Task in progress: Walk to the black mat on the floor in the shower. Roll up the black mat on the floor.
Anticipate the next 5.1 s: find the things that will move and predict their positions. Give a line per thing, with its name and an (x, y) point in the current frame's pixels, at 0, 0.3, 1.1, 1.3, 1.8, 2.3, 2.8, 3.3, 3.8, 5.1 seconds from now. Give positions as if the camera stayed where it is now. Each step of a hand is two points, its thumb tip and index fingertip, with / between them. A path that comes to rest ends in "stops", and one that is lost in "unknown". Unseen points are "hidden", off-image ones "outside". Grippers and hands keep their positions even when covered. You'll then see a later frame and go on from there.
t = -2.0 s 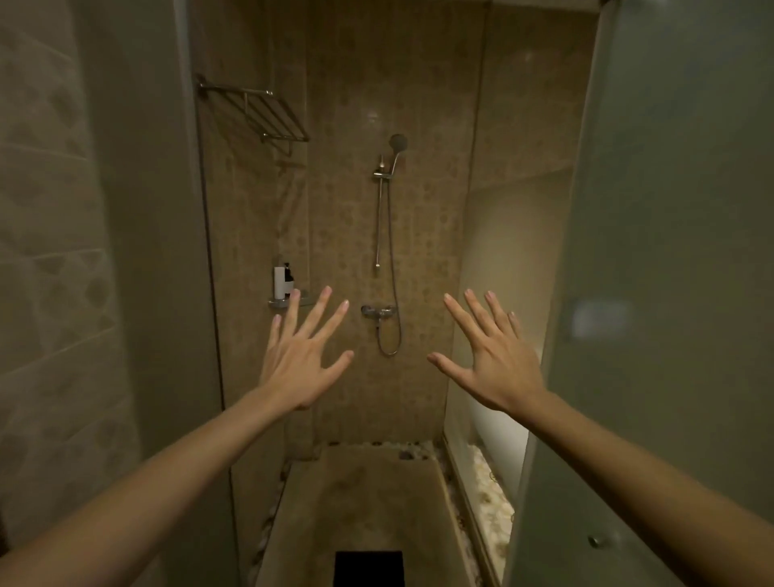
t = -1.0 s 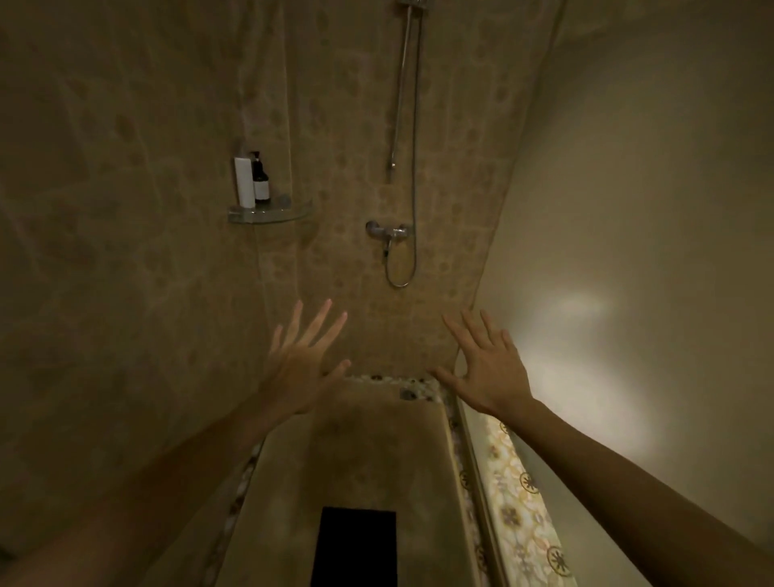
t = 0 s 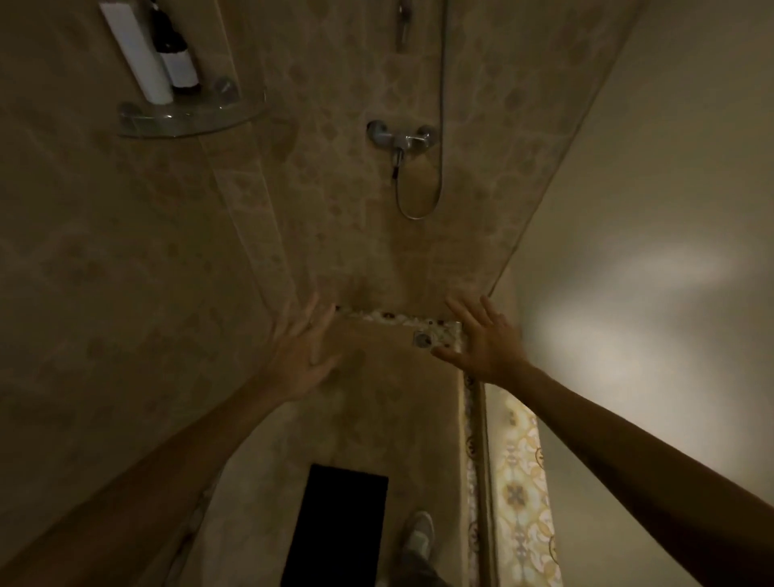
black rubber mat: (339, 529) (339, 529) (339, 529) (339, 529) (339, 529) (339, 529) (339, 529) (339, 531) (338, 538) (337, 551)
left hand: (341, 354)/(330, 303) (392, 314)/(379, 274) (347, 278)/(319, 265) (318, 292)/(284, 291) (278, 396)/(246, 432) (365, 436)/(355, 474) (368, 468)/(358, 493) (364, 475)/(361, 486) (363, 488)/(356, 492) (354, 486)/(351, 496)
right hand: (433, 347)/(450, 294) (470, 314)/(481, 272) (383, 268)/(369, 246) (342, 276)/(316, 256) (265, 352)/(225, 360) (307, 402)/(285, 433) (326, 464)/(322, 489) (332, 472)/(332, 482) (330, 473)/(331, 481) (335, 482)/(331, 491)

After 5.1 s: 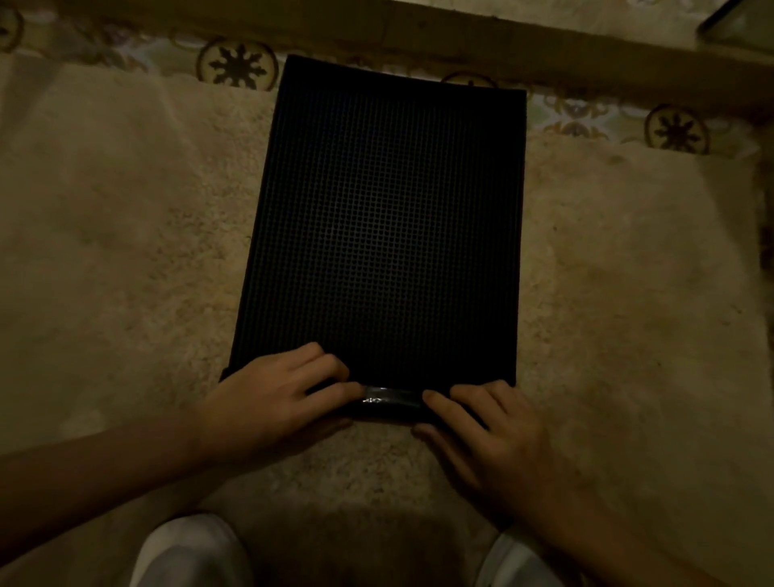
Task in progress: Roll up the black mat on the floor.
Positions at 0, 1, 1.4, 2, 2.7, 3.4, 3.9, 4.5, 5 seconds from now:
black rubber mat: (387, 230) (392, 220) (394, 219) (394, 211) (394, 199) (397, 189) (400, 174) (403, 163) (405, 155)
left hand: (349, 414)/(360, 380) (352, 384)/(385, 338) (349, 368)/(371, 336) (358, 328)/(362, 315) (381, 276)/(356, 274) (380, 242)/(356, 240) (394, 216)/(371, 215) (383, 184)/(359, 176) (387, 151)/(366, 152)
right hand: (423, 422)/(431, 391) (444, 335)/(439, 332) (443, 323)/(453, 328) (410, 321)/(428, 325) (418, 273)/(438, 287) (422, 234)/(433, 250) (429, 231)/(442, 233) (429, 184)/(445, 190) (435, 162)/(450, 170)

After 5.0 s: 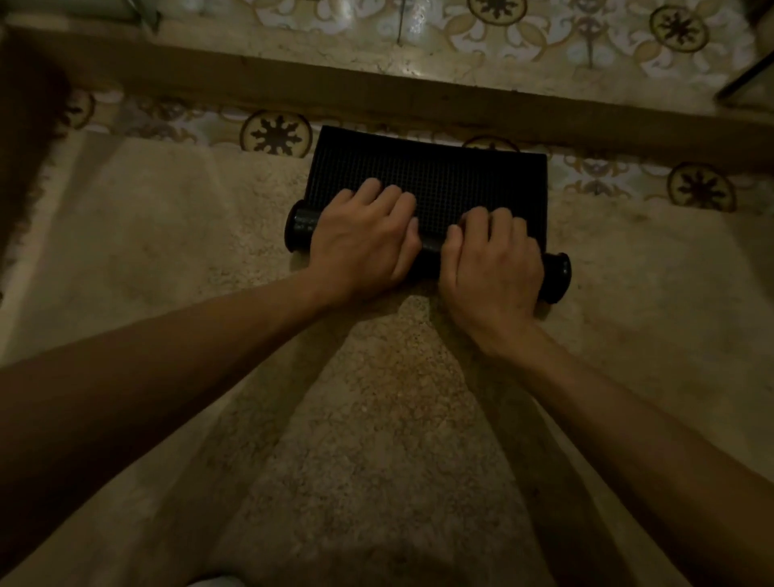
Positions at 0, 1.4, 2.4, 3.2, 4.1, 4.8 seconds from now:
black rubber mat: (431, 220) (435, 210) (438, 191) (439, 165) (435, 196) hidden
left hand: (413, 218)/(393, 216) (424, 194)/(401, 190) (421, 156)/(400, 160) (428, 188)/(406, 126) (406, 221)/(409, 155) unknown
right hand: (459, 227)/(474, 232) (465, 182)/(478, 203) (460, 192)/(471, 174) (441, 198)/(454, 143) (453, 215)/(486, 166) unknown

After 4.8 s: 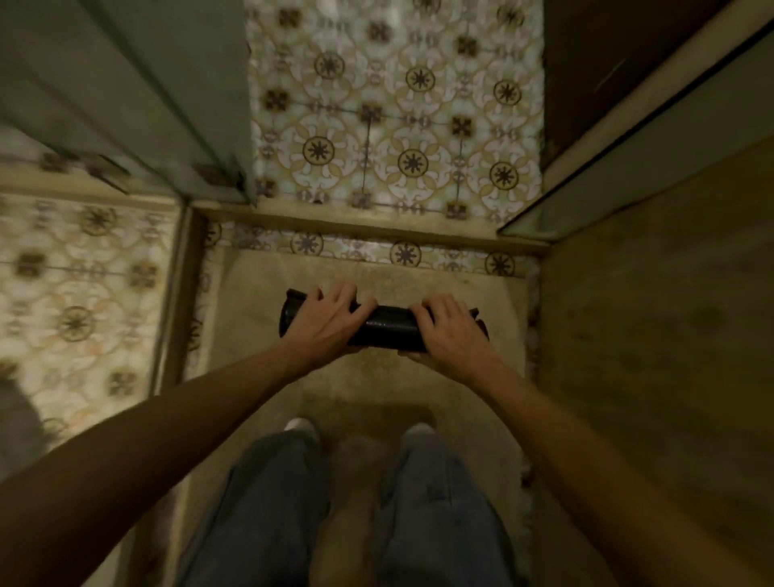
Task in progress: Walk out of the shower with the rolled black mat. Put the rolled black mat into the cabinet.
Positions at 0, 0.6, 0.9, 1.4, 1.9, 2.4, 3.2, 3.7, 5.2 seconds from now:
black rubber mat: (386, 327) (465, 460) (588, 459) (554, 73) outside outside outside outside outside
left hand: (357, 342)/(362, 300) (363, 543)/(375, 385) (475, 574)/(491, 358) (491, 167)/outside outside outside outside outside outside
right hand: (407, 355)/(424, 312) (537, 567)/(589, 402) outside/(742, 383) (643, 173)/(661, 21) outside outside outside outside outside

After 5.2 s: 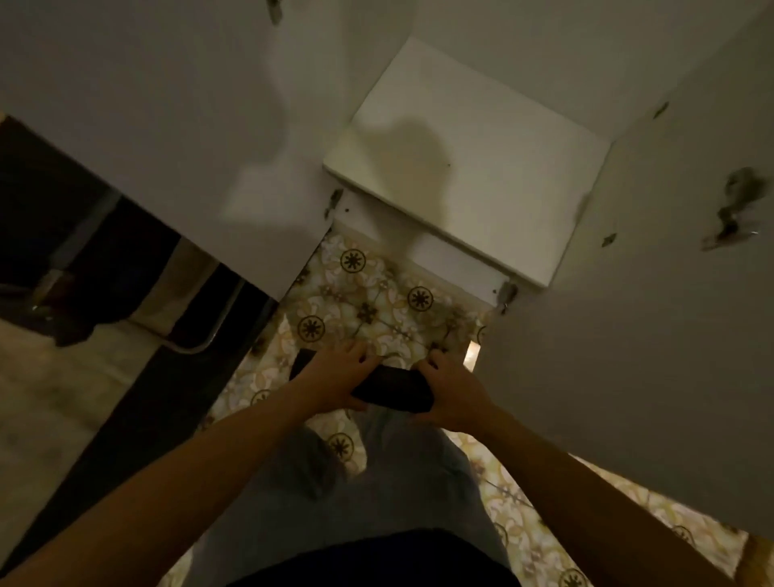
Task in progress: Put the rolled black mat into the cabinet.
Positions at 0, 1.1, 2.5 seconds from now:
black rubber mat: (387, 386) (372, 264) (390, 222)
left hand: (369, 408)/(377, 354) (358, 268)/(372, 251) (362, 217)/(378, 198)
right hand: (410, 419)/(415, 373) (379, 283)/(385, 263) (402, 241)/(410, 217)

